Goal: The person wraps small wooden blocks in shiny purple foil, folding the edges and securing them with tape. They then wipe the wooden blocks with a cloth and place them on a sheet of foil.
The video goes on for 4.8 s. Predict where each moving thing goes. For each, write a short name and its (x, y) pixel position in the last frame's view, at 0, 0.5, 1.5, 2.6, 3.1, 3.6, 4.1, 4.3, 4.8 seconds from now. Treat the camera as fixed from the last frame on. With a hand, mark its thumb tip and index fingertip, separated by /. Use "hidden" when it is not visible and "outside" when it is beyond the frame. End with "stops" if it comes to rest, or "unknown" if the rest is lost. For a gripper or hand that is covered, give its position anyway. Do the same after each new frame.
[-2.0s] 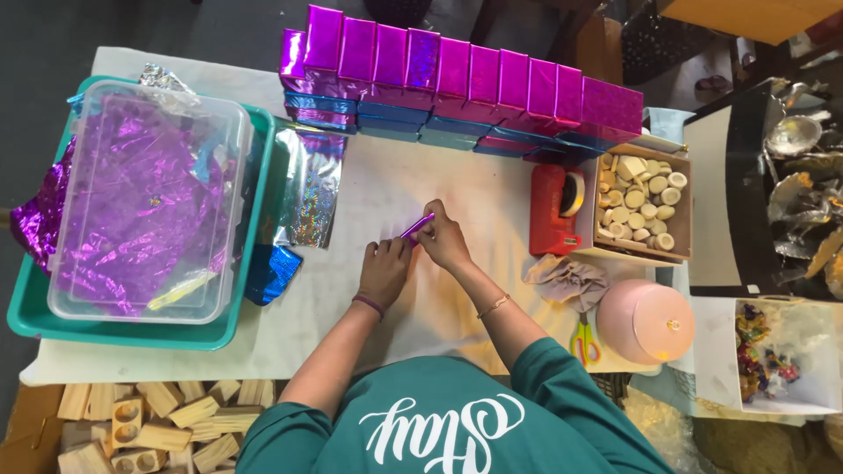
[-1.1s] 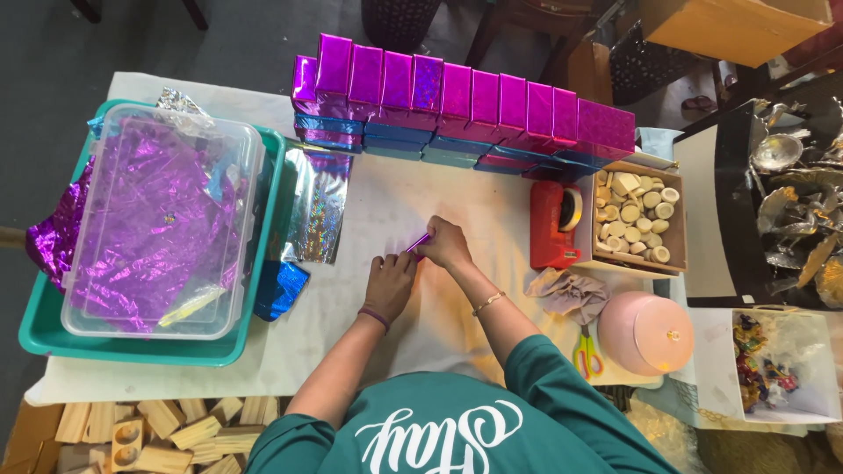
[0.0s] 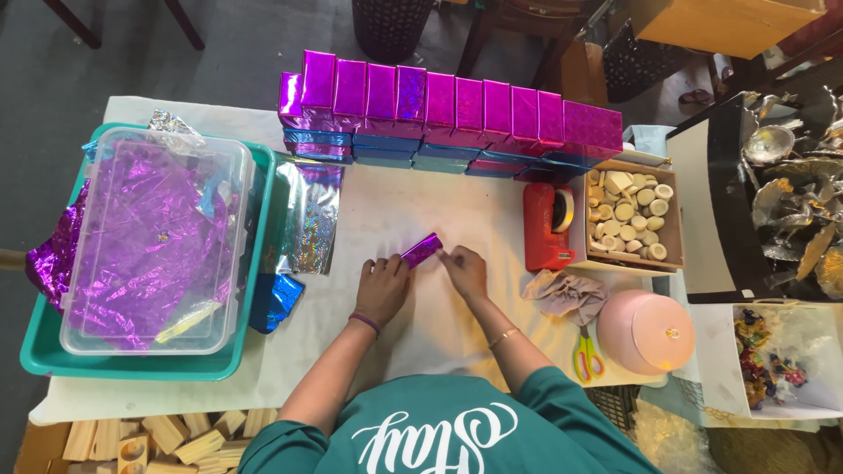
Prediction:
wooden block wrapped in purple foil: (420, 250) (426, 261) (448, 277) (459, 288) (451, 284) (468, 275) (470, 276) (468, 277) (459, 271)
left hand: (409, 274)/(403, 266) (420, 280)/(412, 258) (439, 280)/(434, 266) (441, 278)/(441, 262) (436, 275)/(444, 268) (447, 270)/(453, 263) (457, 272)/(455, 267) (454, 268)/(456, 268) (450, 265)/(455, 257)
right hand: (437, 252)/(452, 266) (452, 306)/(456, 298) (454, 295)/(473, 272) (472, 302)/(462, 280) (465, 301)/(456, 280) (479, 292)/(476, 274) (478, 291)/(476, 273) (478, 292)/(477, 275) (468, 283)/(474, 266)

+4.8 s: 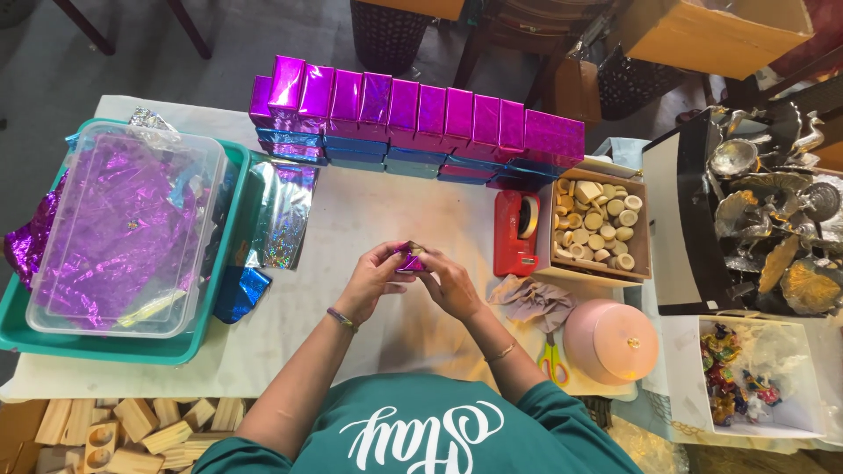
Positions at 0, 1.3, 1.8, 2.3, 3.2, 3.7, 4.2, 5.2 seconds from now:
left hand: (401, 252)/(409, 246) (397, 250)/(399, 238) (400, 245)/(402, 235) (385, 242)/(398, 237) (399, 242)/(394, 240) (397, 241)/(399, 236) (399, 245)/(400, 238) (396, 260)/(403, 248)
right hand: (419, 272)/(422, 253) (407, 252)/(411, 244) (406, 246)/(411, 239) (407, 246)/(412, 240) (408, 246)/(413, 241) (423, 245)/(417, 234) (413, 251)/(411, 243) (416, 259)/(413, 248)

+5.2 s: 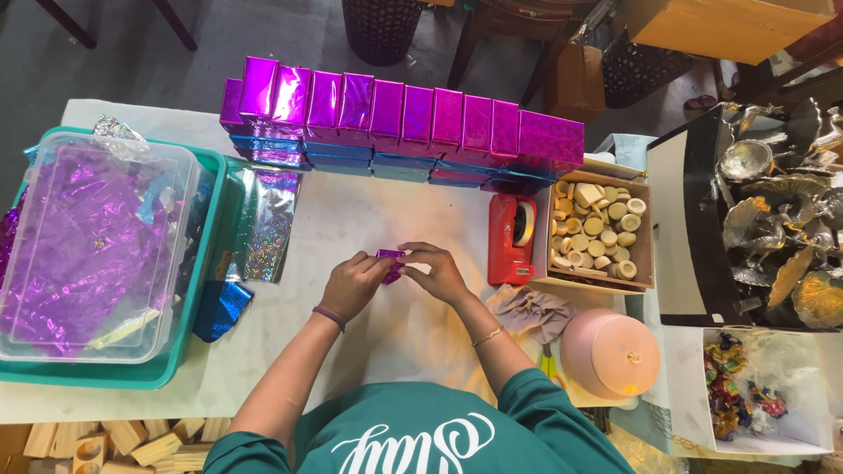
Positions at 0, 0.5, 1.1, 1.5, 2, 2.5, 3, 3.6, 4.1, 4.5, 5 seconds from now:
right hand: (403, 271)/(399, 259) (409, 270)/(401, 264) (418, 269)/(417, 264) (532, 257)/(536, 255) (527, 253)/(530, 255) (528, 251)/(527, 256) (522, 268)/(535, 267) (523, 270)/(522, 271) (524, 276)/(522, 278) (521, 276)/(521, 278) (445, 286)/(448, 283)

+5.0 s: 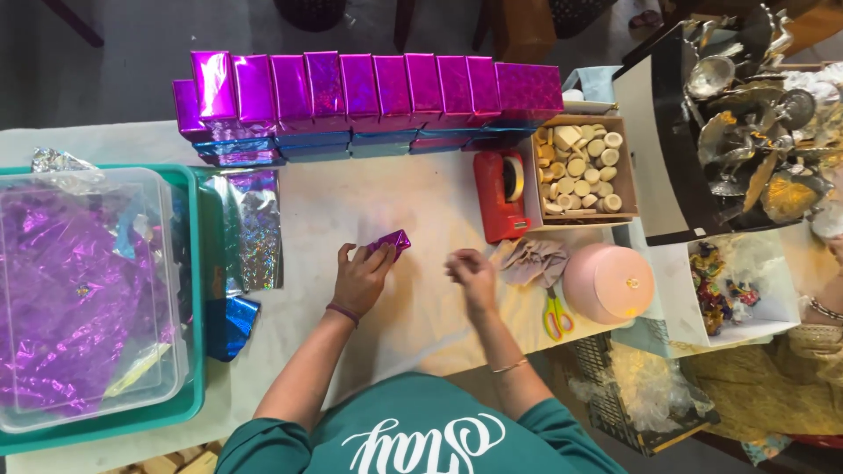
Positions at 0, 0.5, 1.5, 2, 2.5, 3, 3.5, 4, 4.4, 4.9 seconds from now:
left hand: (383, 264)/(392, 248) (383, 266)/(393, 249) (390, 266)/(390, 243) (386, 249)/(381, 229) (393, 243)/(384, 235) (388, 253)/(388, 237) (397, 257)/(393, 243) (390, 256)/(387, 241) stops
right hand: (454, 259)/(455, 255) (405, 242)/(429, 237) (416, 253)/(421, 239) (412, 240)/(408, 238) (409, 243)/(404, 236) (410, 255)/(400, 238) (420, 240)/(422, 233) (391, 266)/(403, 243) (404, 243)/(412, 244) (393, 257)/(396, 236)

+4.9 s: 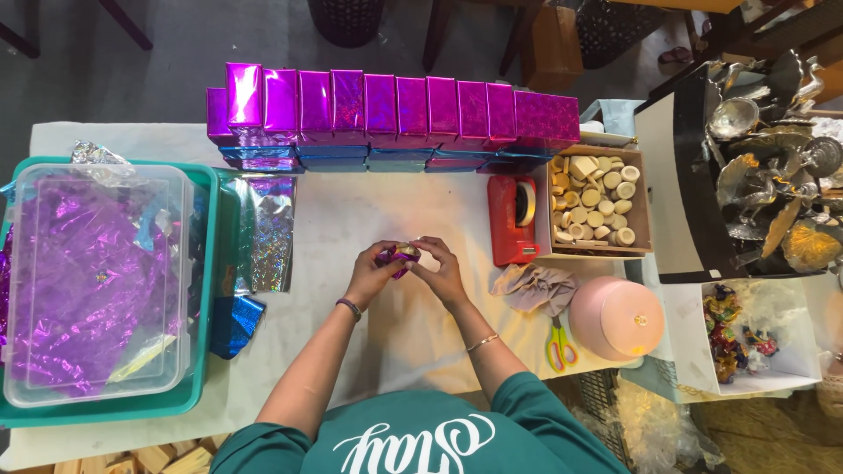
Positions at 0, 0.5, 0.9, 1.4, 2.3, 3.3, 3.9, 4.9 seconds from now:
left hand: (405, 261)/(402, 246) (392, 256)/(380, 243) (392, 256)/(379, 237) (389, 250)/(380, 235) (396, 250)/(398, 245) (388, 269)/(396, 260) (391, 267)/(401, 256) (395, 251)/(392, 243)

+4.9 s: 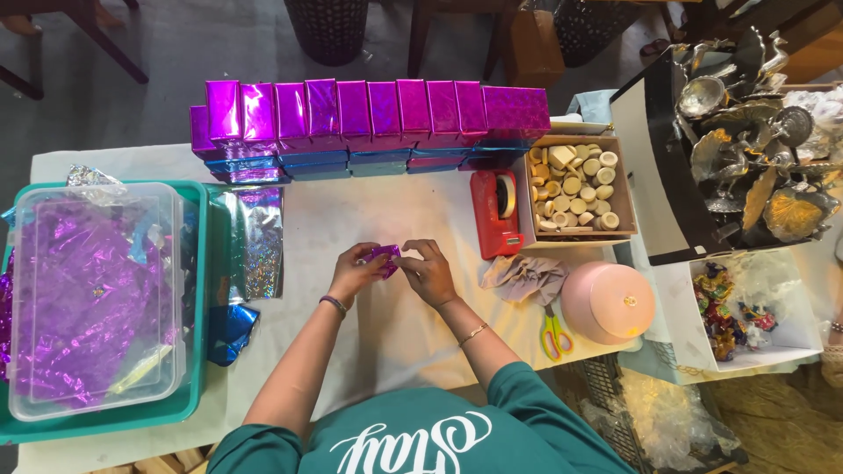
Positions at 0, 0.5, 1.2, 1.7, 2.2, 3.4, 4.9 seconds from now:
left hand: (383, 254)/(380, 247) (396, 266)/(382, 251) (395, 269)/(381, 257) (387, 267)/(378, 255) (385, 263)/(379, 252) (390, 259)/(383, 249) (379, 274)/(386, 260)
right hand: (404, 266)/(396, 260) (410, 265)/(423, 258) (411, 272)/(424, 276) (418, 268)/(421, 260) (398, 262)/(400, 254) stops

